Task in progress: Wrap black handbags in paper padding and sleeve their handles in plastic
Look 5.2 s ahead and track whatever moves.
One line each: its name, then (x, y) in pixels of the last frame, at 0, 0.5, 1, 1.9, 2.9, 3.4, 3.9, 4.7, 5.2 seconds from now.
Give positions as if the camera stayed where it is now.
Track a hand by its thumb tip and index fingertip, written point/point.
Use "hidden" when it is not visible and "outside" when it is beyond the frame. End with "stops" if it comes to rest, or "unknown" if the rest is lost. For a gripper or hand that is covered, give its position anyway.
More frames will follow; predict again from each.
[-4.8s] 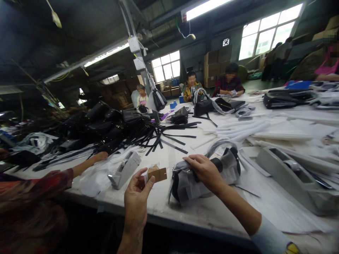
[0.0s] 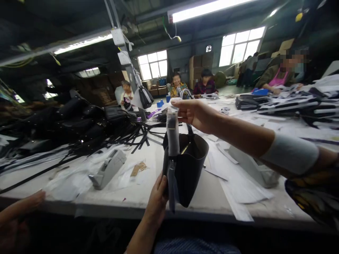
black handbag with gold clasp: (185, 168) (178, 189) (172, 180) (191, 183) (186, 182) (186, 180) (182, 180) (177, 179) (174, 179)
thin white padding sheet: hidden hidden hidden hidden hidden hidden (233, 136) (202, 173) (203, 176)
left hand: (166, 175)/(169, 167) (163, 202)/(156, 183) (148, 202)/(149, 197) (171, 200)/(169, 187) (180, 199)/(195, 193) (176, 196)/(194, 193) unknown
right hand: (171, 103)/(169, 106) (153, 115)/(149, 115) (183, 154)/(179, 148) (215, 197)/(205, 178) (210, 203)/(195, 191) (219, 144)/(215, 145) (240, 130)/(243, 129) (199, 164)/(188, 156) (221, 167)/(208, 163)

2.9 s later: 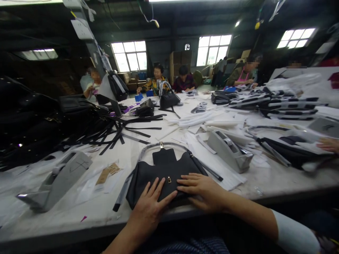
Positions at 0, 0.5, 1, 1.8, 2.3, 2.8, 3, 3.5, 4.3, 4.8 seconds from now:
black handbag with gold clasp: (167, 180) (166, 178) (163, 178) (157, 178) (153, 179) (160, 175) (161, 176) (163, 178) (166, 177) (166, 177)
thin white padding sheet: hidden hidden (212, 127) (183, 169) (185, 171) (164, 169) (167, 171) (168, 174) (165, 174) (165, 174)
right hand: (192, 200)/(176, 190) (199, 136)/(196, 137) (217, 121)/(220, 120) (180, 159)/(167, 150) (202, 159)/(189, 156) (175, 184)/(162, 179) (176, 190)/(160, 185) (163, 201)/(156, 185) (174, 180)/(165, 176) (179, 180)/(168, 180)

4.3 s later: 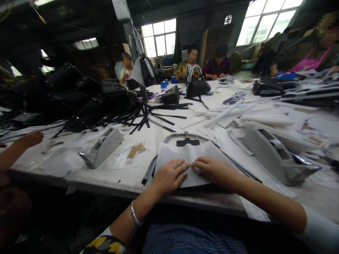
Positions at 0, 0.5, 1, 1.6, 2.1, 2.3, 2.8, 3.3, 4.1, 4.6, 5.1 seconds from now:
black handbag with gold clasp: (188, 167) (188, 167) (188, 167) (188, 167) (188, 167) (188, 167) (188, 167) (191, 165) (191, 168) (193, 174) (192, 173)
left hand: (186, 174)/(190, 164) (187, 175)/(191, 165) (186, 175)/(192, 166) (187, 175)/(191, 166) (184, 179)/(189, 164) (183, 180)/(188, 161) (184, 156)/(180, 152) (183, 155)/(181, 150) (184, 157)/(179, 154) (184, 165)/(179, 158) (184, 163)/(191, 156)
right hand: (199, 171)/(189, 166) (204, 173)/(192, 170) (204, 175)/(192, 171) (204, 174)/(192, 167) (203, 178)/(191, 163) (204, 179)/(193, 163) (199, 157)/(198, 152) (201, 155)/(199, 152) (200, 156)/(203, 157) (201, 165)/(204, 160) (199, 167)/(203, 160)

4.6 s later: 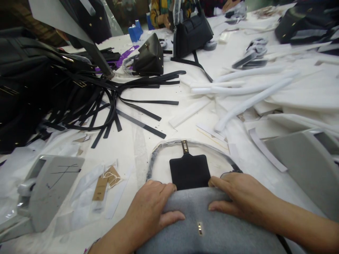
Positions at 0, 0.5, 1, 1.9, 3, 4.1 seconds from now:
black handbag with gold clasp: (198, 222) (197, 219) (201, 221) (200, 227) (201, 243) (200, 234)
thin white padding sheet: (198, 221) (199, 220) (204, 223) (207, 230) (203, 247) (197, 235)
left hand: (184, 216)/(174, 193) (185, 214)/(194, 198) outside/(201, 211) outside/(197, 207) outside/(198, 236) outside/(212, 248)
right hand: (210, 205)/(213, 189) (206, 203)/(210, 185) (208, 202)/(204, 178) (186, 157)/(185, 145) (215, 250)/(199, 238) (203, 240)/(203, 236)

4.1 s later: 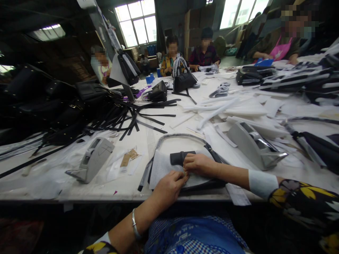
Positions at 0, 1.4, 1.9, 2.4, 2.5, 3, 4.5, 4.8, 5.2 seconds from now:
rectangular white foam pad: hidden hidden (215, 119) (207, 110) (200, 115) (175, 144) (188, 172) stops
long white foam strip: (216, 113) (216, 113) (216, 113) (216, 113) (216, 113) (216, 113) (216, 113) (210, 116) (205, 112)
right hand: (185, 171)/(186, 173) (224, 110)/(225, 107) (215, 122)/(215, 121) (210, 110)/(209, 106) (202, 113)/(202, 110) (190, 148)/(179, 143) (207, 119)/(207, 116) (207, 112)/(211, 113) (206, 123)/(206, 108)

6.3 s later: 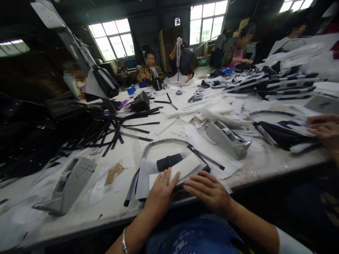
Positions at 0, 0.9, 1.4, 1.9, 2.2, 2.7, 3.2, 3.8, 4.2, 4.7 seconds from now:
black handbag with gold clasp: (172, 173) (171, 174) (167, 176) (164, 176) (161, 176) (158, 174) (157, 173) (155, 171) (155, 171) (160, 173)
thin white padding sheet: (165, 174) (166, 175) (161, 175) (157, 175) (154, 174) (149, 173) (148, 173) (145, 172) (145, 171) (153, 173)
rectangular white foam pad: (176, 171) (173, 175) (165, 176) (163, 177) (159, 176) (157, 171) (155, 170) (151, 170) (153, 168) (164, 173)
long white foam strip: (180, 192) (179, 191) (182, 186) (184, 181) (186, 178) (178, 174) (178, 173) (173, 169) (174, 172) (163, 193)
left hand: (172, 189)/(179, 173) (181, 183)/(185, 172) (173, 184)/(178, 174) (173, 186)/(176, 174) (166, 184)/(172, 172) (162, 182)/(167, 167) (162, 181)/(164, 166) (161, 178)/(159, 162) (162, 179)/(163, 164) (170, 180)/(178, 169)
right hand: (195, 190)/(184, 185) (212, 186)/(207, 182) unknown

